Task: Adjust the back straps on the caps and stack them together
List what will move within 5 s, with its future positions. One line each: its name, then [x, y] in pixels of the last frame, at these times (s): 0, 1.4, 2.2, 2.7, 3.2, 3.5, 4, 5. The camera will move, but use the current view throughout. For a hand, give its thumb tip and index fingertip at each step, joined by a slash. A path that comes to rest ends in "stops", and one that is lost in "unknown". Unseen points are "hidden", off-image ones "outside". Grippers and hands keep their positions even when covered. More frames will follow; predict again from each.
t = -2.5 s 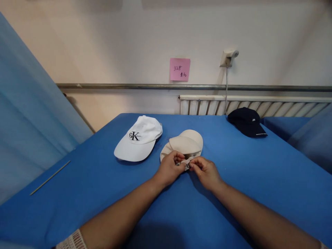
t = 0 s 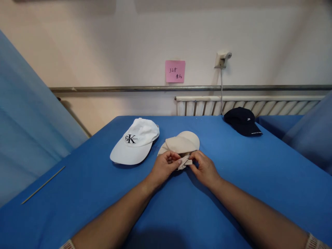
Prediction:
beige baseball cap: [180, 148] [179, 148] [184, 152] [183, 152] [183, 152] [183, 152] [183, 152] [185, 154]
left hand: [184, 161]/[180, 160] [178, 166]/[181, 166] [184, 185]/[183, 177] [184, 181]/[183, 177] [185, 180]/[185, 175] [186, 180]/[189, 175] [186, 180]/[190, 178] [177, 170]/[180, 172]
right hand: [191, 164]/[189, 162] [193, 164]/[194, 166] [197, 176]/[193, 173] [193, 179]/[190, 175] [192, 180]/[191, 175] [192, 179]/[190, 175] [192, 180]/[191, 176] [198, 176]/[192, 177]

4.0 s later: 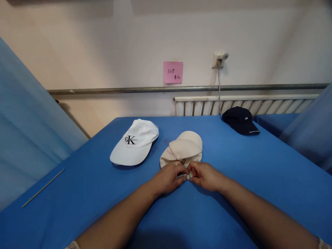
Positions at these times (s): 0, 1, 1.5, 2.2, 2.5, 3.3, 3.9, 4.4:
beige baseball cap: [183, 151] [184, 154] [184, 155] [185, 154] [185, 154] [187, 158] stops
left hand: [186, 179]/[190, 177] [177, 169]/[179, 171] [174, 162]/[173, 162] [174, 165]/[175, 164] [174, 163]/[174, 164] [178, 162]/[179, 164] [178, 161]/[177, 160] [177, 160]/[176, 158]
right hand: [192, 179]/[190, 175] [198, 175]/[192, 176] [198, 172]/[194, 174] [190, 170]/[189, 168] [191, 168]/[191, 169] [195, 160]/[199, 166] stops

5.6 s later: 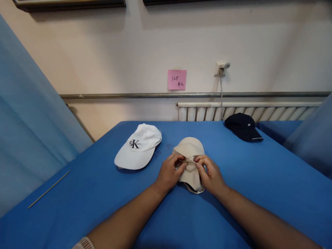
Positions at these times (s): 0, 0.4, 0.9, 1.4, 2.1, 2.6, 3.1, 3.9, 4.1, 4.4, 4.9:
beige baseball cap: [190, 163] [189, 166] [185, 164] [185, 162] [188, 162] [188, 163] [187, 166] [187, 164] [187, 164] [189, 173] [187, 167]
left hand: [186, 165]/[186, 162] [181, 162]/[181, 165] [175, 157]/[175, 159] [176, 158]/[176, 161] [184, 162]/[184, 165] [183, 162]/[182, 165] [178, 161]/[178, 163] [177, 164]/[174, 168] [175, 162]/[173, 165] [173, 160]/[172, 163] [166, 153]/[166, 155]
right hand: [198, 165]/[197, 168] [196, 166]/[197, 169] [193, 172]/[194, 164] [192, 169]/[196, 170] [188, 167]/[191, 165] [190, 168]/[193, 172] [196, 172]/[201, 176] [198, 169]/[202, 174] [199, 169]/[202, 174] [196, 190]/[198, 193] [211, 152]/[213, 149]

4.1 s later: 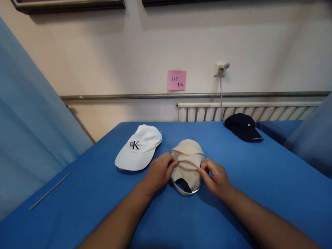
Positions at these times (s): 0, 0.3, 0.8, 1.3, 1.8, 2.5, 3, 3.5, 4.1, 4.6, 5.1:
beige baseball cap: [187, 165] [190, 174] [187, 167] [189, 166] [187, 167] [190, 168] [205, 153] [283, 156] [279, 154] [278, 157] [282, 157]
left hand: [176, 163]/[174, 166] [174, 161]/[173, 164] [166, 154]/[167, 156] [164, 156]/[163, 158] [165, 158]/[165, 156] [165, 155]/[167, 152] [169, 155]/[170, 154] [173, 159]/[174, 158] [175, 162]/[176, 163] [174, 165]/[176, 165] [163, 154]/[164, 150]
right hand: [199, 170]/[203, 175] [197, 191]/[199, 194] [212, 152]/[213, 149] [213, 155]/[215, 153] [206, 159]/[206, 152] [213, 154]/[214, 159] [234, 150]/[234, 153] [321, 179]/[323, 181] [311, 178]/[317, 181] [305, 178]/[302, 179] unknown

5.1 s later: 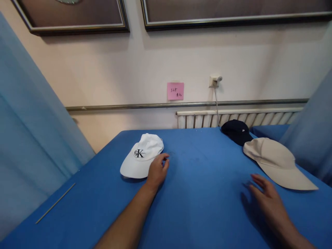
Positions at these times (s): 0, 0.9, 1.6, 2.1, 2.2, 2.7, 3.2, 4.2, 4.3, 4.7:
white CK baseball cap: [142, 155] [163, 143] [193, 160] [197, 157] [196, 157] [192, 158] [192, 157] [189, 157] stops
left hand: [167, 160]/[168, 156] [152, 151]/[151, 149] [180, 146]/[183, 144] [189, 167]/[191, 160] [193, 173]/[198, 169] [185, 168]/[187, 163] [196, 181]/[199, 179] [200, 179]/[201, 174] [200, 179]/[202, 175] [197, 177]/[201, 172]

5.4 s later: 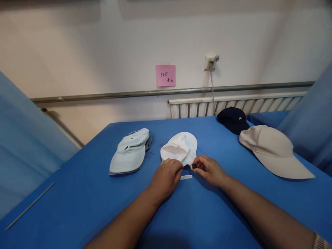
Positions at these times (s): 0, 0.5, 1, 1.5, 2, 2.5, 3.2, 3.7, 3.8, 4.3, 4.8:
left hand: [182, 171]/[184, 171] [188, 176]/[188, 177] [185, 168]/[185, 168] [186, 169]/[186, 174] [186, 170]/[186, 174] [187, 172]/[186, 174] [187, 172]/[187, 175] [186, 170]/[186, 172] [188, 172]/[187, 173] [186, 170]/[185, 173] [185, 171]/[187, 169]

